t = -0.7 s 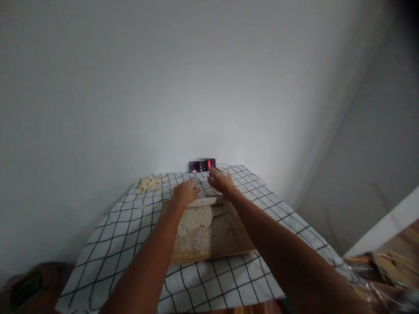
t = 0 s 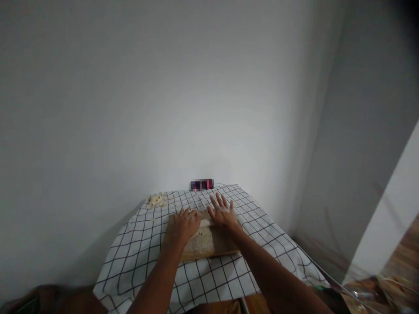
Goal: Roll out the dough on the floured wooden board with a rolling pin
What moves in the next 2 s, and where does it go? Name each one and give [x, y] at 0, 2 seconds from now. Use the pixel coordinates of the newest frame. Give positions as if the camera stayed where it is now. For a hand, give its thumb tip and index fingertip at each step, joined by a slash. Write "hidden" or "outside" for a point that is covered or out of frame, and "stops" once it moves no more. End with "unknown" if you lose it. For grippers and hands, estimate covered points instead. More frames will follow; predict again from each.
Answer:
wooden rolling pin: [206, 223] [196, 217]
left hand: [196, 216]/[196, 215] [190, 204]/[188, 207]

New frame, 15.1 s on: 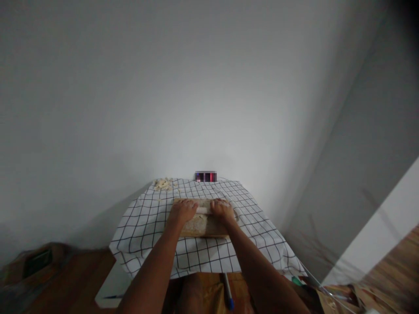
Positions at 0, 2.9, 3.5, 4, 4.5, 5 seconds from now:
wooden rolling pin: [204, 210] [204, 201] [204, 201] [203, 205] [200, 208] [221, 192]
left hand: [196, 206]/[195, 206] [193, 188]/[191, 190] [194, 189]/[191, 191] [192, 201]/[194, 203] [177, 208]/[182, 196] [178, 215]/[185, 209]
right hand: [214, 204]/[213, 207] [210, 187]/[212, 188] [211, 188]/[213, 190] [214, 201]/[212, 202] [213, 214]/[214, 213] [222, 200]/[222, 208]

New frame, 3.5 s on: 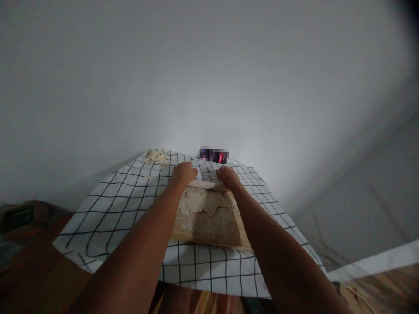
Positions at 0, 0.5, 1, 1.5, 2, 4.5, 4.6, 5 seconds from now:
wooden rolling pin: [206, 185] [205, 192] [202, 197] [235, 180] [252, 182] [199, 206] [198, 205] [196, 211]
left hand: [195, 169]/[191, 171] [192, 185]/[194, 187] [169, 193]/[178, 176] [170, 202]/[180, 193] [179, 203]/[186, 194] unknown
right hand: [218, 170]/[219, 173] [221, 189]/[217, 189] [218, 207]/[220, 205] [236, 191]/[231, 200] [244, 191]/[239, 196] [220, 204]/[213, 201] [219, 206]/[212, 203] [208, 222]/[211, 215]

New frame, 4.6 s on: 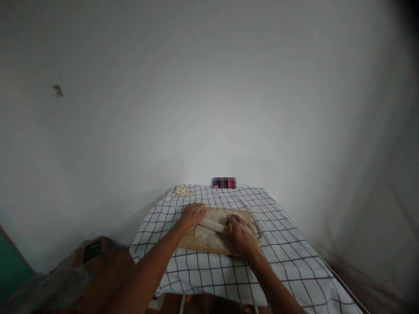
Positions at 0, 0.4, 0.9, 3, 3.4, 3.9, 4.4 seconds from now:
left hand: [203, 212]/[207, 210] [201, 218]/[205, 220] [177, 192]/[179, 194] [179, 184]/[180, 181] [185, 181]/[186, 180] [205, 211]/[209, 204] [204, 212]/[206, 210]
right hand: [230, 225]/[225, 223] [222, 238]/[224, 233] [223, 237]/[224, 235] [223, 236]/[224, 234] [224, 238]/[224, 233] [224, 231]/[225, 234] [232, 222]/[230, 217]

